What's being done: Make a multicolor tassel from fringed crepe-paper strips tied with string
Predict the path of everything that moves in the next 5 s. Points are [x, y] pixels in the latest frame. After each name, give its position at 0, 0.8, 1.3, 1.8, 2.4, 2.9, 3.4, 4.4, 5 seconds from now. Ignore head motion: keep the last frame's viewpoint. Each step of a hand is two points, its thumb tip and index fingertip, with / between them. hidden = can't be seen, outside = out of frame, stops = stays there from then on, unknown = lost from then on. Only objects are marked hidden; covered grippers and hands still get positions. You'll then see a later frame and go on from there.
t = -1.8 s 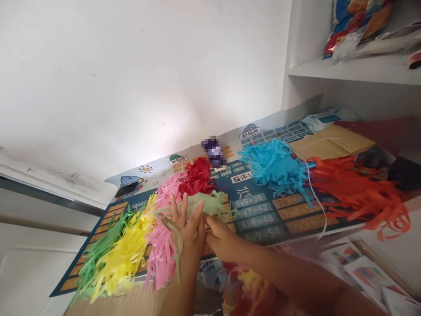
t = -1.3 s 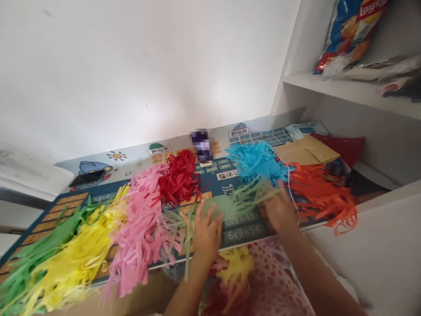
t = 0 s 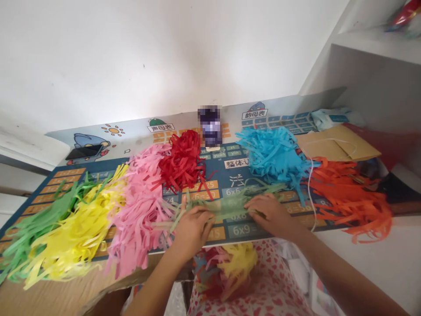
light green fringed paper strip: [229, 208] [227, 204] [228, 204] [231, 201] [226, 200] stops
left hand: [212, 219]/[215, 220] [213, 205]/[208, 213] [212, 202]/[210, 197] [223, 220]/[220, 219] [214, 209]/[215, 211] [211, 201]/[207, 207] [211, 201]/[209, 200] [213, 209]/[215, 209] [208, 203]/[207, 207]
right hand: [250, 210]/[246, 211] [238, 196]/[245, 200] [241, 194]/[247, 196] [245, 207]/[244, 209] [238, 199]/[240, 201] [236, 194]/[243, 195] [236, 192]/[242, 189] [235, 200]/[237, 202] [239, 194]/[242, 196]

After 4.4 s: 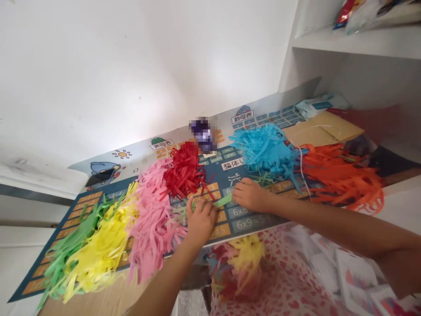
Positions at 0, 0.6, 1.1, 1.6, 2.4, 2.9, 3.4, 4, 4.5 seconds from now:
right hand: [235, 197]/[237, 199] [239, 192]/[242, 193] [237, 190]/[238, 191] [233, 195]/[237, 194] [236, 195]/[239, 197] [235, 193]/[238, 195] [236, 193]/[239, 195] [226, 201]/[231, 203] [223, 204]/[227, 208]

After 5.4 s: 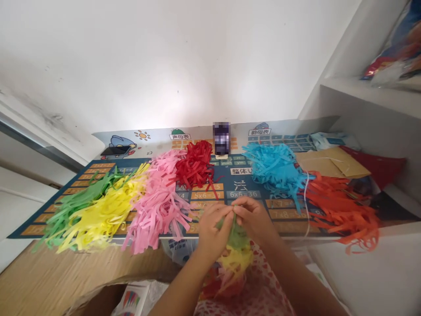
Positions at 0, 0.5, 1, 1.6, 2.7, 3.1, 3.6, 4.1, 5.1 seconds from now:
light green fringed paper strip: [236, 232] [214, 218] [218, 222] [222, 227] [229, 222] [225, 223] [224, 228] [235, 230] [227, 227]
left hand: [231, 212]/[237, 211] [202, 196]/[202, 197] unknown
right hand: [232, 207]/[232, 204] [240, 165]/[238, 166] [252, 164]/[249, 166] [230, 196]/[228, 197] [234, 205]/[233, 202] [237, 207]/[238, 207] [236, 209]/[234, 207] [242, 210]/[239, 212] [333, 149]/[337, 151]

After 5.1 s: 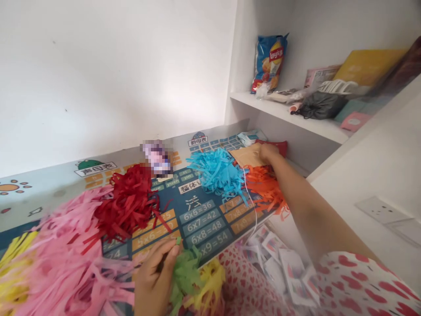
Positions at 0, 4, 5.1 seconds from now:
light green fringed paper strip: [185, 272] outside outside
multicolor paper tassel bunch: [205, 290] outside outside
white string: [246, 184] outside hidden
right hand: [252, 147]/[255, 148] outside outside

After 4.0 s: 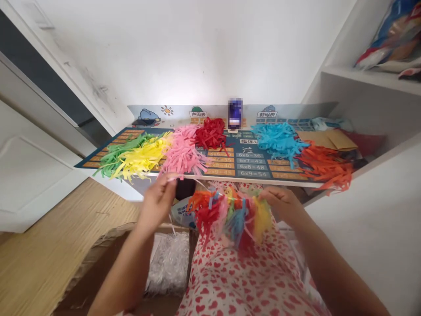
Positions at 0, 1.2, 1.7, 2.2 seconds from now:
light green fringed paper strip: [263, 206] [280, 222] [261, 213] [241, 187]
multicolor paper tassel bunch: [227, 218] [248, 227] [244, 227] [233, 208]
white string: [201, 183] hidden hidden [310, 210]
left hand: [180, 184]/[184, 183] [265, 208]/[260, 214] [256, 221]/[252, 205] [219, 193]/[218, 193]
right hand: [260, 197]/[260, 207] [281, 199]/[280, 214] unknown

